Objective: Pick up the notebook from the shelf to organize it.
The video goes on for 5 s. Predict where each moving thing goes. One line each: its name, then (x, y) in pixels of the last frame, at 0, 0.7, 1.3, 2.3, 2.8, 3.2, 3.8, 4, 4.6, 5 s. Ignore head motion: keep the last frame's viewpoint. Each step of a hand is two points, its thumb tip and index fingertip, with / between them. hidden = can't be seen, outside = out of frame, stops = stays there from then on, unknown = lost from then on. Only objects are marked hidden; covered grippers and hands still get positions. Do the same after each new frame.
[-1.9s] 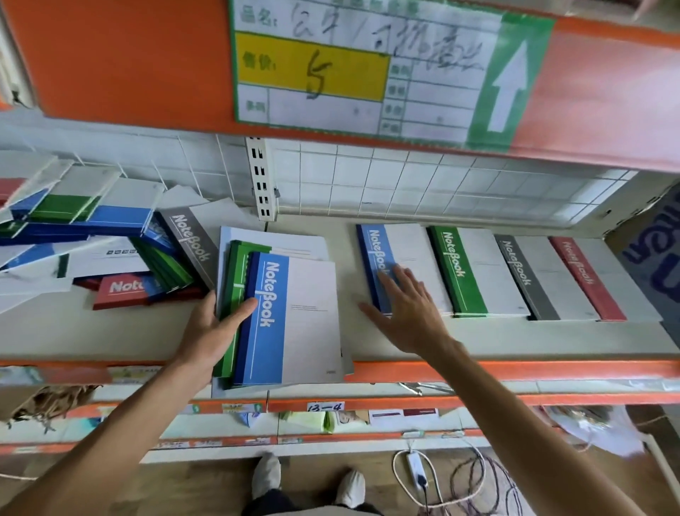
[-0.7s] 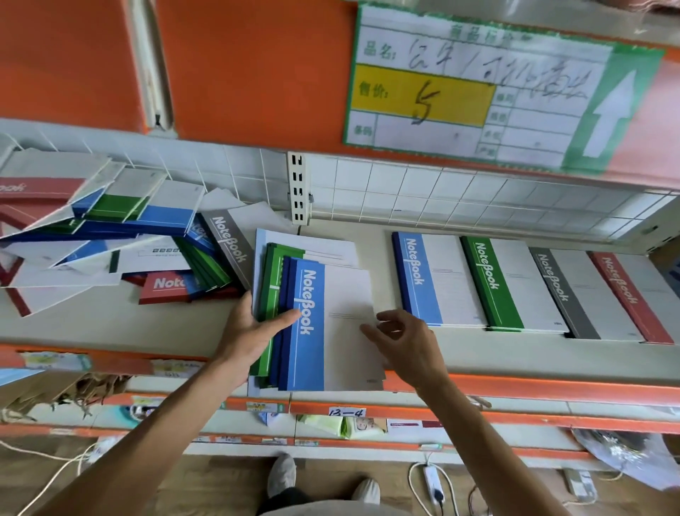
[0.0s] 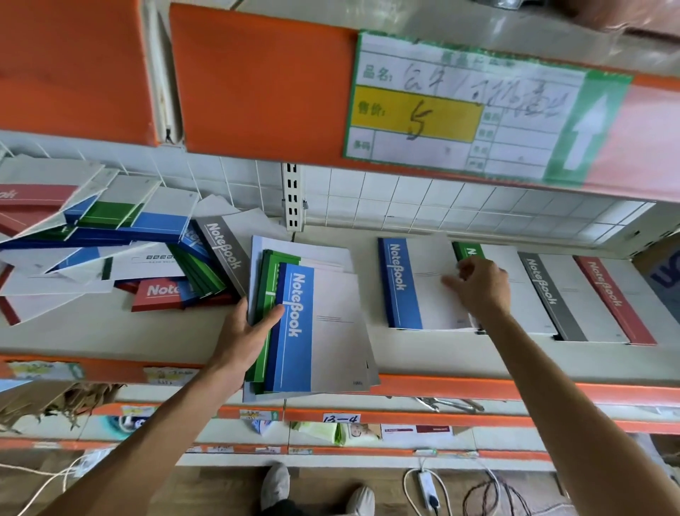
blue and white notebook: (320, 329) (318, 329) (327, 332) (428, 285) (432, 282) stops
green and white notebook: hidden hidden hidden (307, 319) (306, 318) (304, 317) (330, 327) (334, 327) (502, 287) (511, 288)
green and white notebook: hidden hidden hidden hidden hidden hidden hidden hidden (358, 297) (398, 315)
large Time & Memory notebooks: (308, 314) (308, 313) (308, 311) (312, 316) (312, 315) (312, 313) (303, 312) (303, 311) (330, 278) (372, 295)
left hand: (284, 304)/(273, 294) (284, 305)/(277, 295) (291, 311)/(277, 299) (283, 302)/(278, 296) (281, 303)/(277, 295) (282, 304)/(278, 296) (283, 306)/(246, 287) (287, 309)/(247, 287) (311, 276)/(273, 248) (352, 297)/(343, 267)
right hand: (445, 283)/(458, 273) (393, 305)/(415, 279) (358, 324)/(371, 312) (398, 309)/(420, 279) (393, 304)/(419, 273) (369, 314)/(380, 299) (348, 322)/(367, 311) (355, 316)/(371, 314) (519, 289)/(539, 284) (528, 280)/(543, 276)

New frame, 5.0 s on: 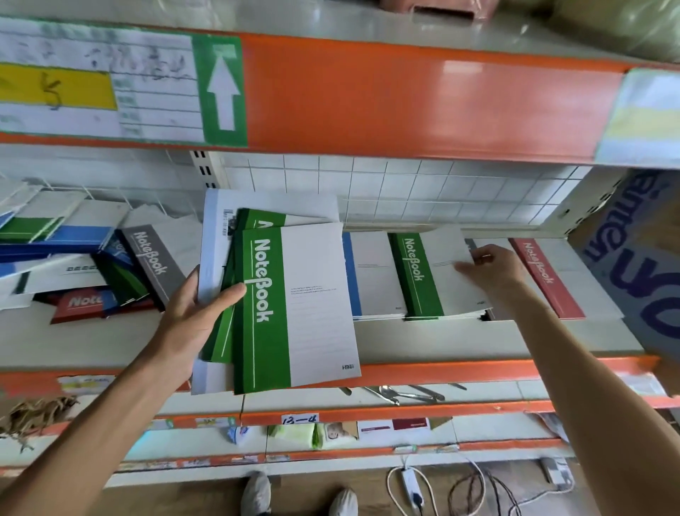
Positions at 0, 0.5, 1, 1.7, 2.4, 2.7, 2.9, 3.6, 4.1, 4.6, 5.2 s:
green and white notebook: (299, 305) (316, 311) (319, 306) (301, 308) (444, 270) (442, 267) (442, 269) (436, 272) (424, 272) (424, 272) hidden
green and white notebook: hidden hidden hidden hidden (273, 266) (278, 264) (280, 264) (275, 268) (262, 272) (257, 279) (448, 266)
large Time & Memory notebooks: (271, 287) (284, 294) (293, 287) (270, 288) (273, 267) (275, 267) (277, 268) (274, 270) (263, 274) (239, 284) (263, 261)
left hand: (247, 290)/(239, 262) (261, 296)/(255, 271) (269, 287)/(254, 267) (250, 282)/(242, 261) (243, 257)/(229, 234) (246, 256)/(221, 236) (246, 254)/(219, 237) (245, 264)/(234, 248) (237, 271)/(224, 251) (194, 261)/(198, 253) (220, 238)/(211, 229)
right hand: (454, 265)/(468, 260) (453, 267)/(467, 263) (383, 278)/(383, 290) (339, 301)/(349, 303) (462, 262)/(475, 263) (458, 259)/(468, 259) (454, 259)/(465, 258) (458, 258)/(465, 259) (314, 270)/(323, 271) (306, 285)/(312, 280) (471, 262)/(476, 253)

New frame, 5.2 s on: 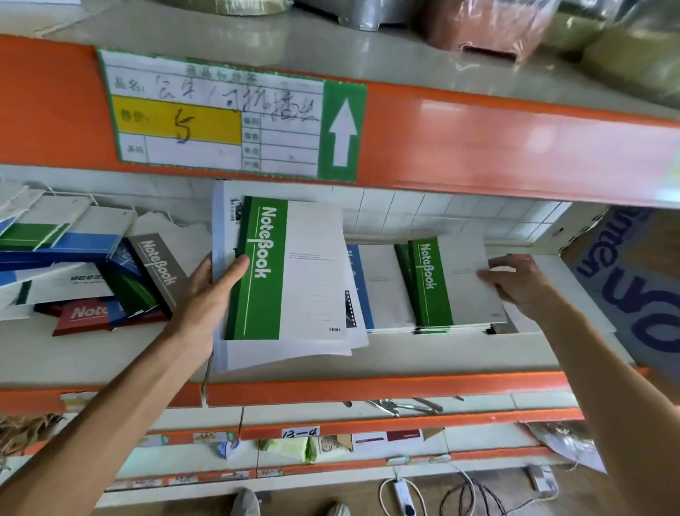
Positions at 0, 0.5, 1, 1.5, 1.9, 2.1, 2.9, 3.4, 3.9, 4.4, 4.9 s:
green and white notebook: (290, 270) (313, 274) (318, 278) (312, 284) (310, 302) (327, 308) (452, 284) (448, 281) stops
large Time & Memory notebooks: (285, 275) (309, 278) (313, 281) (307, 286) (285, 289) (271, 287) (303, 280) (297, 283) (295, 282) (281, 298) (251, 345)
left hand: (247, 252)/(232, 241) (275, 264)/(272, 252) (279, 265)/(275, 254) (276, 272)/(273, 259) (262, 264)/(247, 255) (248, 268)/(232, 257) (269, 265)/(266, 253) (264, 268)/(257, 255) (261, 268)/(259, 259) (245, 278)/(244, 270) (215, 323)/(220, 325)
right hand: (479, 277)/(484, 269) (467, 280)/(471, 272) (462, 275)/(469, 271) (412, 281)/(410, 285) (355, 302)/(351, 307) (366, 313)/(371, 315) (474, 271)/(473, 265) (459, 268)/(471, 266) (438, 283)/(460, 271) (343, 283)/(330, 299) (300, 349)/(297, 357)

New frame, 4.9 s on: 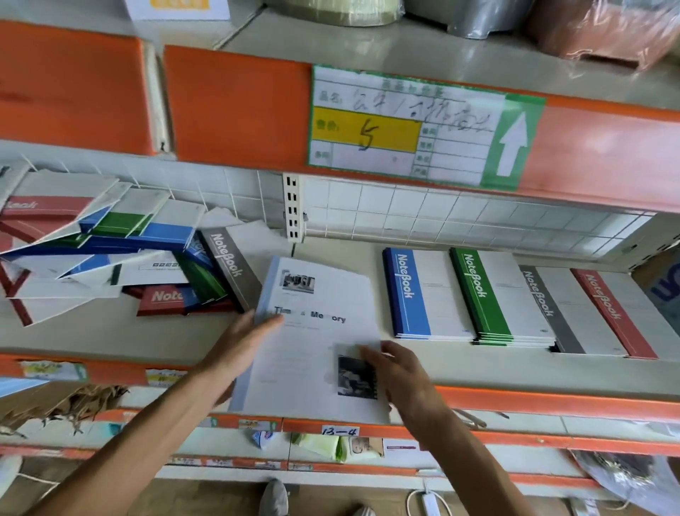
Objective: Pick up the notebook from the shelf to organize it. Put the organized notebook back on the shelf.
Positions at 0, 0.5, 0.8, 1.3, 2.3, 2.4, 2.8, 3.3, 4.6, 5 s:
large Time & Memory notebooks: (316, 340) (362, 313) (366, 301) (345, 299) (339, 299) stops
notebook bunch with gray cover on top: (244, 263) (244, 263) (244, 263) (244, 263) (244, 263) (244, 263) (244, 263) (244, 263) (210, 286) (181, 317)
left hand: (285, 317)/(288, 319) (310, 323)/(301, 314) (301, 322)/(295, 311) (293, 317)/(290, 299) (276, 315)/(274, 296) (277, 316)/(275, 297) (286, 322)/(286, 299) (302, 353)/(306, 320) (190, 303)/(183, 298) (146, 336)/(139, 313)
right hand: (362, 349)/(358, 357) (405, 311)/(402, 317) (409, 299)/(404, 305) (375, 306)/(394, 292) (326, 362)/(337, 308) (330, 361)/(335, 307) (338, 369)/(332, 311) (345, 365)/(335, 308) (220, 331)/(248, 275) (235, 297)/(259, 258)

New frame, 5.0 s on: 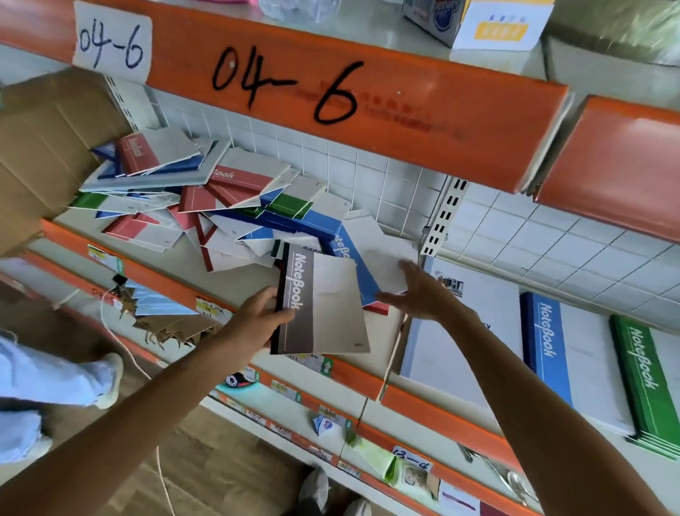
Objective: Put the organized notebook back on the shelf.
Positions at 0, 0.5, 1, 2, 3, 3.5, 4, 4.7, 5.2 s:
notebook bunch with gray cover on top: (322, 302) (330, 299) (339, 320) (220, 362) (106, 267) (34, 240) (30, 231) (38, 232) (59, 217)
red and white notebook: (156, 150) (156, 150) (156, 150) (156, 150) (156, 150) (136, 140) (158, 142) (168, 152) (153, 133)
bunch of blue notebooks: (143, 167) (143, 167) (143, 167) (143, 167) (143, 167) (143, 167) (155, 169) (159, 175) (152, 139)
left hand: (295, 310)/(292, 288) (307, 299)/(305, 290) (315, 313)/(321, 312) (212, 296)/(214, 292) (69, 241)/(75, 232) (2, 212)/(10, 207) (4, 201)/(12, 194) (11, 205)/(21, 201) (24, 191)/(32, 189)
right hand: (370, 298)/(394, 265) (374, 338)/(366, 314) (372, 309)/(377, 308) (298, 237)/(299, 240) (132, 203)/(144, 207) (100, 165)/(136, 137) (141, 166)/(151, 143) (148, 174)/(157, 155) (152, 151)/(148, 136)

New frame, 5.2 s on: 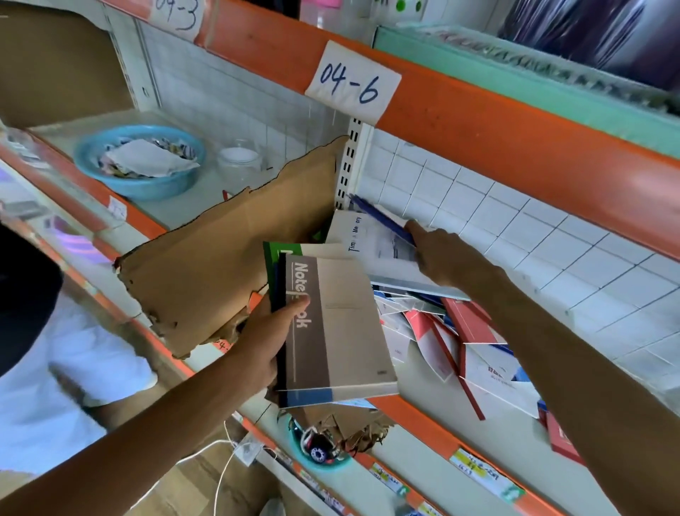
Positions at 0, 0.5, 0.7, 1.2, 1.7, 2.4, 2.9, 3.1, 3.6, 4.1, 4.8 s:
notebook bunch with gray cover on top: (334, 327) (357, 351) (345, 353) hidden hidden hidden hidden hidden hidden hidden hidden
red and white notebook: (395, 220) (369, 280) (382, 311) (431, 299) (497, 376) outside outside outside outside outside outside
bunch of blue notebooks: (391, 226) (325, 268) (317, 273) (396, 214) (432, 310) (599, 480) outside outside outside outside outside
left hand: (309, 294)/(305, 285) (366, 289)/(359, 290) (362, 296)/(355, 293) (434, 260)/(417, 265) (495, 320)/(473, 320) outside outside outside outside outside outside
right hand: (420, 253)/(409, 231) (349, 326)/(367, 295) (390, 287)/(405, 282) (449, 293)/(446, 284) (533, 361)/(551, 385) outside outside outside outside outside outside

